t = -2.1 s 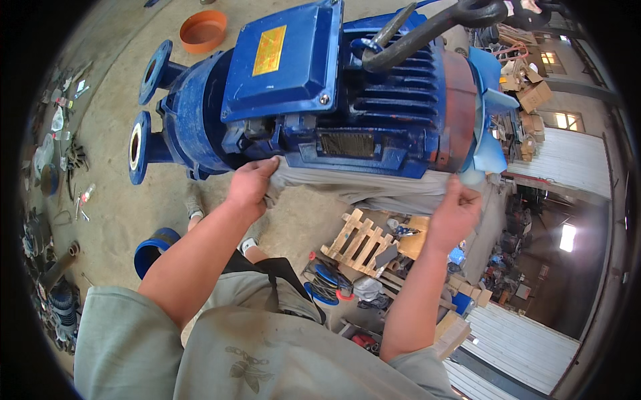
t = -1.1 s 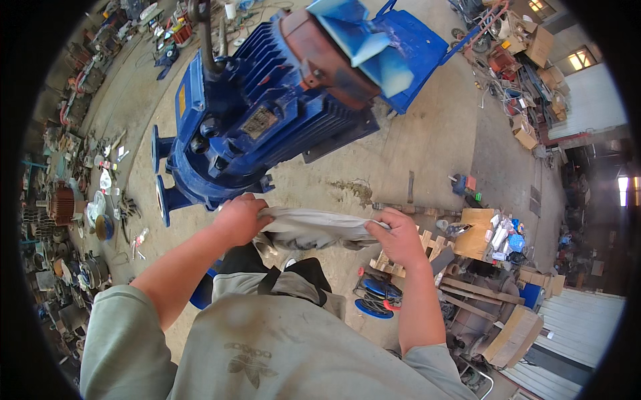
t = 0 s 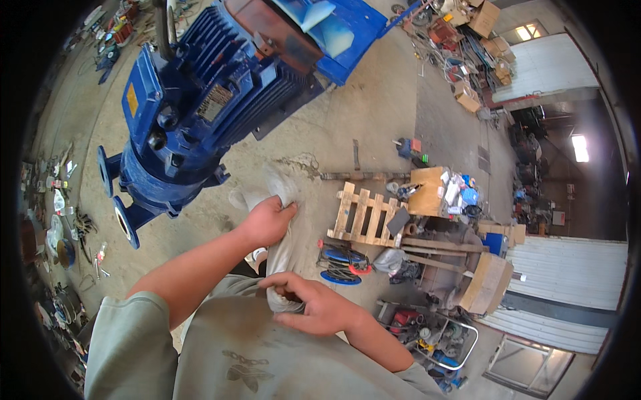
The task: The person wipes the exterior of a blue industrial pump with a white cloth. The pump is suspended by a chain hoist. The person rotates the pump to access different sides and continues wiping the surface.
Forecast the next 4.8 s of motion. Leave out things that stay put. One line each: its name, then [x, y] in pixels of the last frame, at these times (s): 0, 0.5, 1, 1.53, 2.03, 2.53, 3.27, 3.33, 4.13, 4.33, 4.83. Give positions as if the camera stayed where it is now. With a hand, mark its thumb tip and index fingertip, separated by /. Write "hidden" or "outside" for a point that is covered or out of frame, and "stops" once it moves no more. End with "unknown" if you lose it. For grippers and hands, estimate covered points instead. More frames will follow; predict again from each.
white cloth rag: [279, 245] [358, 197] [392, 178] [376, 206] [313, 177] [259, 141] [246, 141] [246, 142] [246, 154] [247, 153] [255, 149]
left hand: [298, 208]/[292, 210] [347, 221]/[356, 209] [376, 212]/[355, 192] [377, 226]/[367, 191] [312, 183]/[301, 189] [244, 165]/[244, 171] [222, 160]/[225, 169] [223, 160]/[226, 168] [218, 168]/[221, 177] [218, 167]/[222, 171] [225, 170]/[224, 162]
right hand: [285, 318]/[269, 281] [394, 176]/[365, 169] [443, 124]/[425, 133] [470, 130]/[447, 144] [342, 179]/[340, 170] [289, 117]/[303, 109] [287, 110]/[289, 125] [286, 114]/[290, 128] [287, 129]/[286, 135] [291, 128]/[289, 134] [304, 125]/[318, 118]

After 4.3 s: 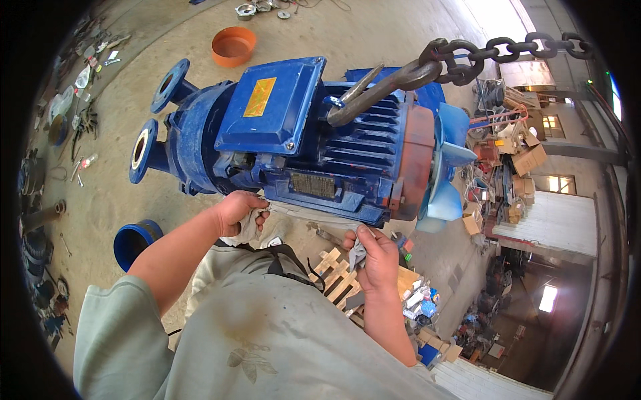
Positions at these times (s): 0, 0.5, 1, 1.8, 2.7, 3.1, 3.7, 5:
white cloth rag: [306, 214] [316, 216] [315, 210] [315, 206] [308, 202] [295, 204] [310, 220] [321, 214]
blue industrial pump: [306, 145] [307, 146] [305, 144] [305, 140] [301, 134] [290, 127] [305, 138] [325, 132]
left hand: [266, 201]/[267, 207] [272, 210]/[274, 200] [264, 198]/[260, 194] [257, 194]/[248, 194] [261, 194]/[254, 190] [251, 202]/[240, 202] [254, 237]/[237, 233] [270, 224]/[254, 216]
right hand: [362, 227]/[354, 227] [371, 229]/[385, 232] [384, 222]/[392, 219] [384, 217]/[394, 218] [365, 211]/[377, 212] [355, 203]/[369, 204] [372, 208]/[377, 206] [396, 199]/[397, 199]

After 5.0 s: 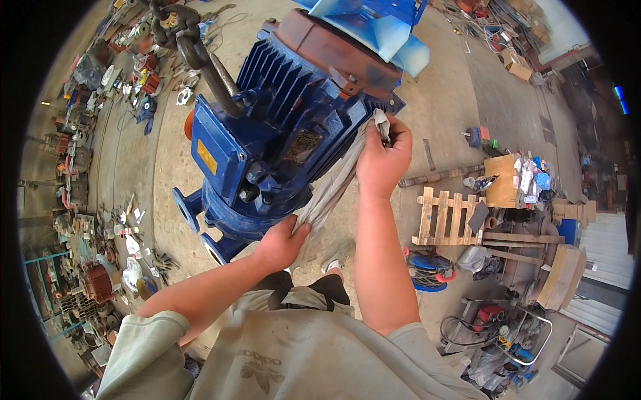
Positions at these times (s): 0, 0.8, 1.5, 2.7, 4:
white cloth rag: [333, 188] [310, 165] [303, 168] [304, 178] [269, 232]
blue industrial pump: [285, 128] [271, 118] [266, 123] [274, 123] [255, 128]
left hand: [308, 226]/[298, 228] [286, 205]/[278, 203] [282, 195]/[275, 192] [286, 210]/[279, 207] [269, 252]/[256, 251]
right hand: [377, 122]/[380, 120] [361, 100]/[365, 93] [342, 104]/[347, 91] [340, 121]/[348, 106] [278, 203]/[277, 187]

